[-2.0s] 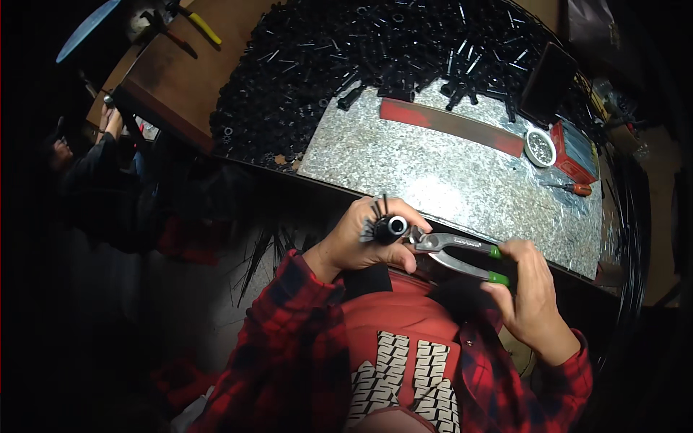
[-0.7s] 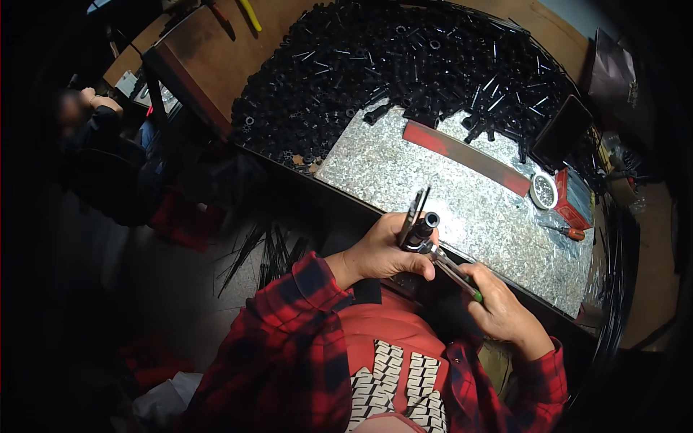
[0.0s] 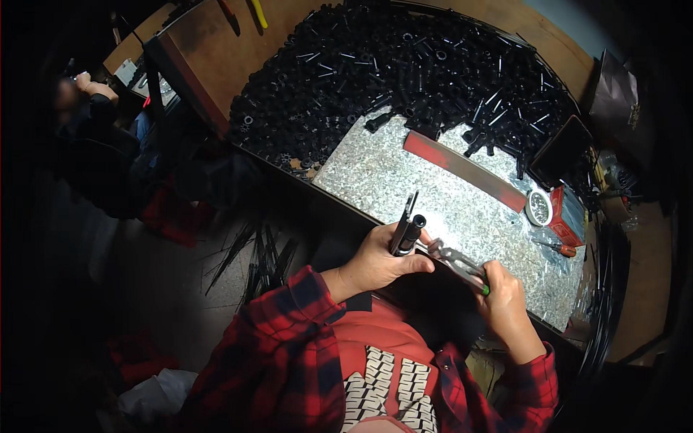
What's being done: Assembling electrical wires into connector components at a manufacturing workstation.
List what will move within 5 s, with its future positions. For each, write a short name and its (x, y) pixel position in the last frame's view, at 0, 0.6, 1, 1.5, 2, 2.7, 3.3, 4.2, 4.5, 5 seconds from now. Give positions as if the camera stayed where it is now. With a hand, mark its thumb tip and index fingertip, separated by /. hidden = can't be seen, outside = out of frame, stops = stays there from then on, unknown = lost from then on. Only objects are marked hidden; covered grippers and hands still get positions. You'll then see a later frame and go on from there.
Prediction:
green-handled pincers: (461, 267) (520, 188) (525, 185) (545, 182) (505, 258) (493, 264) (458, 253) (427, 290) stops
bundle of black ribs with runner: (406, 235) (396, 250) (395, 247) (402, 247) (421, 256) (415, 258) (395, 254) (373, 251) (385, 254) (379, 250)
left hand: (432, 268)/(427, 243) (422, 286)/(422, 246) (423, 282)/(420, 242) (430, 285)/(428, 237) (442, 300)/(439, 228) (437, 301)/(433, 225) (412, 307)/(426, 230) (401, 301)/(416, 246) (412, 302)/(422, 248) (408, 303)/(417, 243)
right hand: (477, 279)/(487, 272) (537, 206)/(541, 204) (538, 205)/(542, 198) (523, 208)/(522, 212) (436, 269)/(438, 264) (428, 270)/(429, 267) (405, 278)/(418, 263) (451, 312)/(444, 264) (464, 310)/(455, 264) (459, 319)/(452, 266)

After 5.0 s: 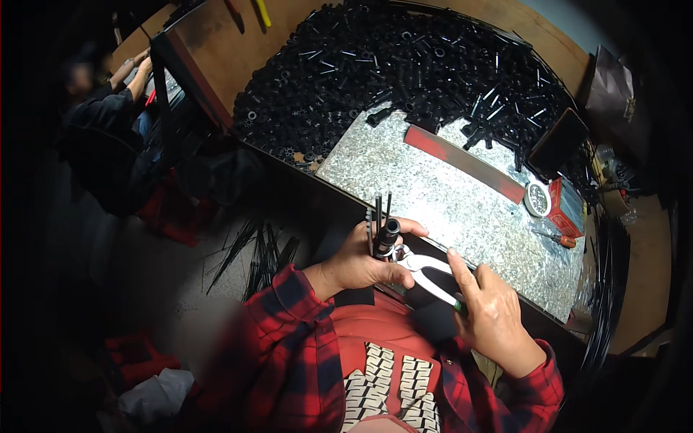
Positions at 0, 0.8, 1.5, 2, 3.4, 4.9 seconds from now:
green-handled pincers: (435, 277) (440, 264) (503, 256) stops
bundle of black ribs with runner: (383, 237) (374, 208) (328, 191) (407, 244) (443, 262) (473, 236)
left hand: (413, 289)/(420, 231) (397, 237)/(412, 208) (263, 164)/(332, 165) (306, 171)/(377, 180) (502, 210)/(496, 196) (381, 133)/(390, 116)
right hand: (463, 307)/(455, 252) (458, 298)/(457, 249) (451, 300)/(432, 283) (518, 330)/(507, 286) (481, 220)/(493, 221) (495, 204)/(499, 194)

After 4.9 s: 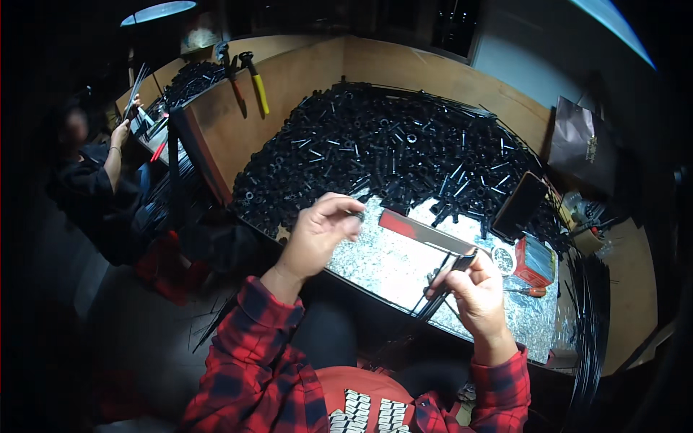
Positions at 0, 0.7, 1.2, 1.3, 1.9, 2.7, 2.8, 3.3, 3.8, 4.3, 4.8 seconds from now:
bundle of black ribs with runner: (431, 301) (420, 294) (417, 290) (418, 291) (410, 297) (401, 307) (400, 307) (402, 292) (388, 291) (381, 289) (360, 274)
black plastic notch cap: hidden (428, 236) (422, 239) (423, 238) (422, 248) (412, 267) (413, 265) (406, 240) (392, 251) (386, 248) (363, 257)
left hand: (355, 222)/(363, 207) (416, 246)/(429, 226) (421, 249)/(426, 231) (421, 248)/(424, 232) (410, 253)/(416, 240) (402, 269)/(423, 255) (403, 272)/(426, 256) (410, 257)/(414, 228) (391, 265)/(401, 242) (390, 258)/(396, 238) (381, 256)/(372, 248)
right hand: (448, 273)/(452, 265) (430, 265)/(430, 257) (420, 267)/(420, 254) (420, 267)/(419, 255) (420, 268)/(406, 265) (400, 288)/(394, 288) (399, 288)/(393, 287) (398, 271)/(415, 272) (385, 274)/(394, 280) (378, 273)/(390, 280) (376, 300)/(388, 285)

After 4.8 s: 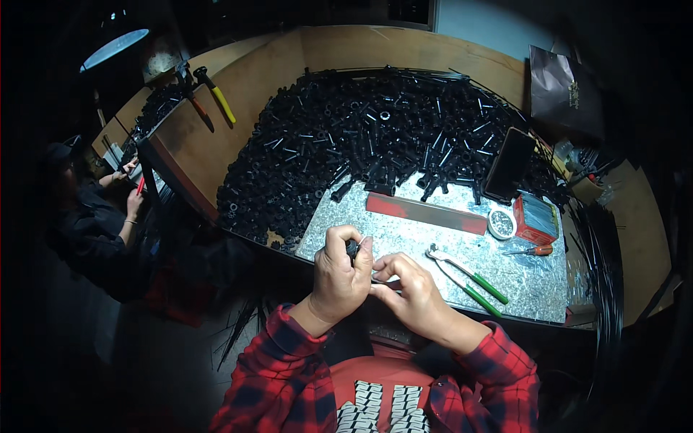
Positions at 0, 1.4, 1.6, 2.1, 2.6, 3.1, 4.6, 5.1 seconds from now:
green-handled pincers: (465, 277) (427, 276) (422, 269) (418, 281) (415, 291) (409, 343) (416, 321) (414, 319)
bundle of black ribs with runner: (353, 265) (366, 291) (366, 293) (368, 292) (368, 295) (369, 316) (379, 306) (376, 304)
black plastic notch cap: (352, 248) (366, 281) (366, 286) (367, 285) (365, 288) (367, 311) (377, 301) (373, 300)
left hand: (370, 243)/(359, 237) (389, 286)/(377, 276) (401, 313)/(379, 267) (402, 302)/(378, 262) (405, 299)/(386, 282) (385, 350)/(390, 316) (403, 340)/(403, 296) (403, 331)/(398, 295)
right hand: (375, 289)/(384, 271) (460, 273)/(474, 267) (460, 262)/(468, 250) unknown

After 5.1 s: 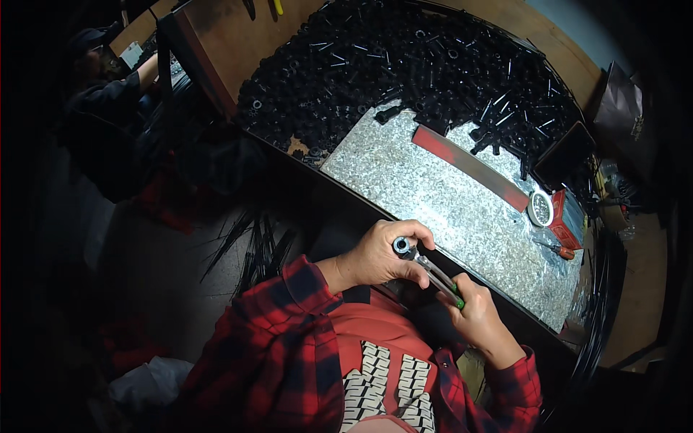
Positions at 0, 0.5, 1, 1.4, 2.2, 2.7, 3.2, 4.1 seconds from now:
green-handled pincers: (441, 280) (521, 223) (525, 183) (528, 183) (552, 179) (558, 185) (561, 204) (473, 243)
bundle of black ribs with runner: (403, 251) (398, 253) hidden hidden (393, 253) (400, 256) (414, 262) (409, 254)
black plastic notch cap: (401, 246) (398, 248) hidden hidden (394, 248) (401, 251) (415, 258) (410, 248)
left hand: (427, 291)/(428, 247) (430, 290)/(431, 231) unknown
right hand: (444, 299)/(453, 290) (534, 241)/(535, 237) (538, 207)/(543, 203) (541, 210)/(545, 204) (547, 202)/(548, 204) (552, 203)/(553, 209) (536, 217)/(528, 221) (444, 248)/(448, 242)

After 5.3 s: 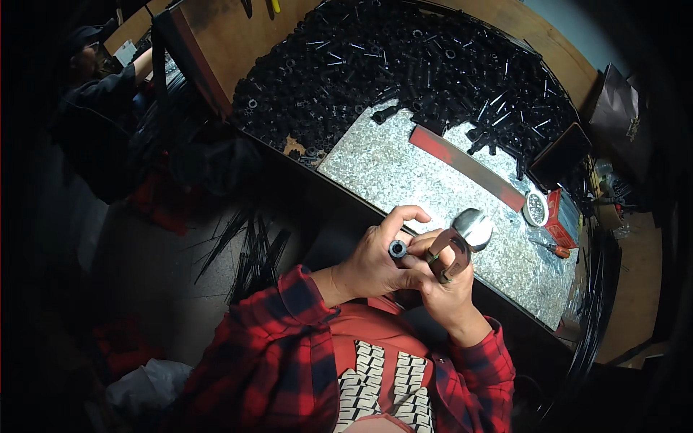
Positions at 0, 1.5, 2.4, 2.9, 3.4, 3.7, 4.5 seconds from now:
green-handled pincers: (453, 251) (436, 266) (426, 281) (439, 258) (479, 240) stops
bundle of black ribs with runner: (397, 255) (384, 243) (378, 251) (346, 214) hidden hidden hidden
black plastic notch cap: (397, 249) (383, 237) (378, 245) (344, 211) hidden hidden hidden
left hand: (429, 296)/(418, 210) (426, 281)/(416, 211) (417, 284)/(415, 224) (354, 224)/(358, 165) unknown
right hand: (408, 262)/(414, 252) (476, 289)/(463, 248) (467, 306)/(455, 268) (459, 295)/(472, 249) (558, 269)/(572, 258) (579, 311)/(602, 312) (597, 308)/(602, 312)

